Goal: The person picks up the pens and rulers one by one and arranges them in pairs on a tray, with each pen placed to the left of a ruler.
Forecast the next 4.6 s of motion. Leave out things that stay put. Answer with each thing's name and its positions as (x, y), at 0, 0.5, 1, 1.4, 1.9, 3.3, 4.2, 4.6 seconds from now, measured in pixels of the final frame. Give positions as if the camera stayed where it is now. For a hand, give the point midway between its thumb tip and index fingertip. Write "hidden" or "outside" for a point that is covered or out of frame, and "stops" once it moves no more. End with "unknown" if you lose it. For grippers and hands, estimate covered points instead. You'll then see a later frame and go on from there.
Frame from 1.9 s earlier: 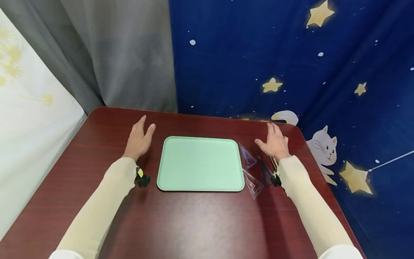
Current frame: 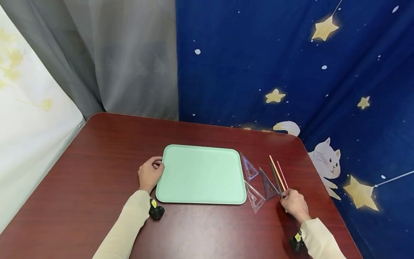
dark green pencil: (277, 180) (276, 185) (268, 181) (259, 179) (242, 175) (192, 174) (175, 173) (168, 174)
right hand: (281, 200) (276, 200) (264, 194) (255, 189) (238, 187) (186, 184) (169, 184) (161, 185)

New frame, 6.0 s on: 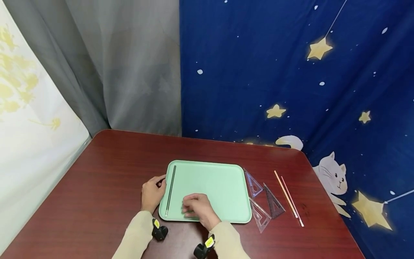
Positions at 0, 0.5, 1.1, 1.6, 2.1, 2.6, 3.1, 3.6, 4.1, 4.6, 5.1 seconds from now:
clear triangle ruler: (260, 216) (260, 216) (260, 216) (260, 216) (260, 216) (258, 214) (259, 214) (261, 216) (261, 211) (252, 199) (234, 198)
right hand: (178, 201) (202, 200) (222, 204) (246, 206) (258, 213) (257, 215) (257, 220) (263, 218) (263, 213) (254, 206) (240, 203)

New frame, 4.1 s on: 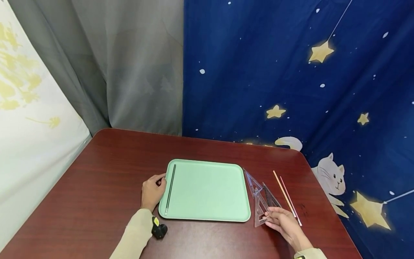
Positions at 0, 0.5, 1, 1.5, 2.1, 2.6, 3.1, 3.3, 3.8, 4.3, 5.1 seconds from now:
clear triangle ruler: (261, 210) (252, 198) (235, 198) (224, 198) (209, 193) (197, 192) (185, 190) (182, 191) stops
right hand: (263, 213) (254, 206) (240, 203) (230, 202) (213, 197) (201, 194) (187, 192) (185, 192) (181, 192) (184, 193) (193, 196)

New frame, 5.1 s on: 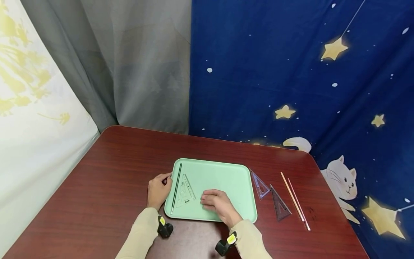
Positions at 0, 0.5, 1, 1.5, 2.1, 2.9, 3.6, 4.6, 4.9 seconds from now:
right hand: (199, 196) (214, 198) (232, 197) (249, 200) (276, 202) (291, 203) (295, 206) (297, 213) (296, 214)

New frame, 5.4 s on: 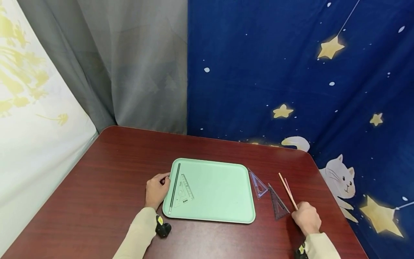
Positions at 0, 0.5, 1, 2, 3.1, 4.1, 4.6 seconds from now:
light wooden pencil: (290, 196) (293, 197) (290, 188) (275, 190) (254, 190) (237, 191) (224, 192)
right hand: (294, 215) (293, 209) (281, 204) (269, 204) (248, 205) (232, 208) (218, 208)

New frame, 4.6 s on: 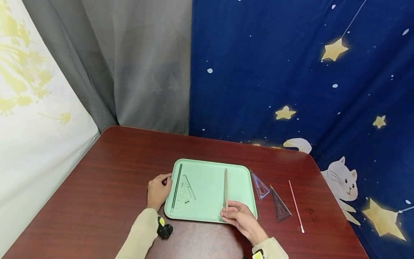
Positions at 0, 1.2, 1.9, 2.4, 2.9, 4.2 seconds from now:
light wooden pencil: (226, 193) (202, 192) stops
right hand: (220, 209) (195, 209) (194, 206) (194, 205) (194, 205) (210, 196)

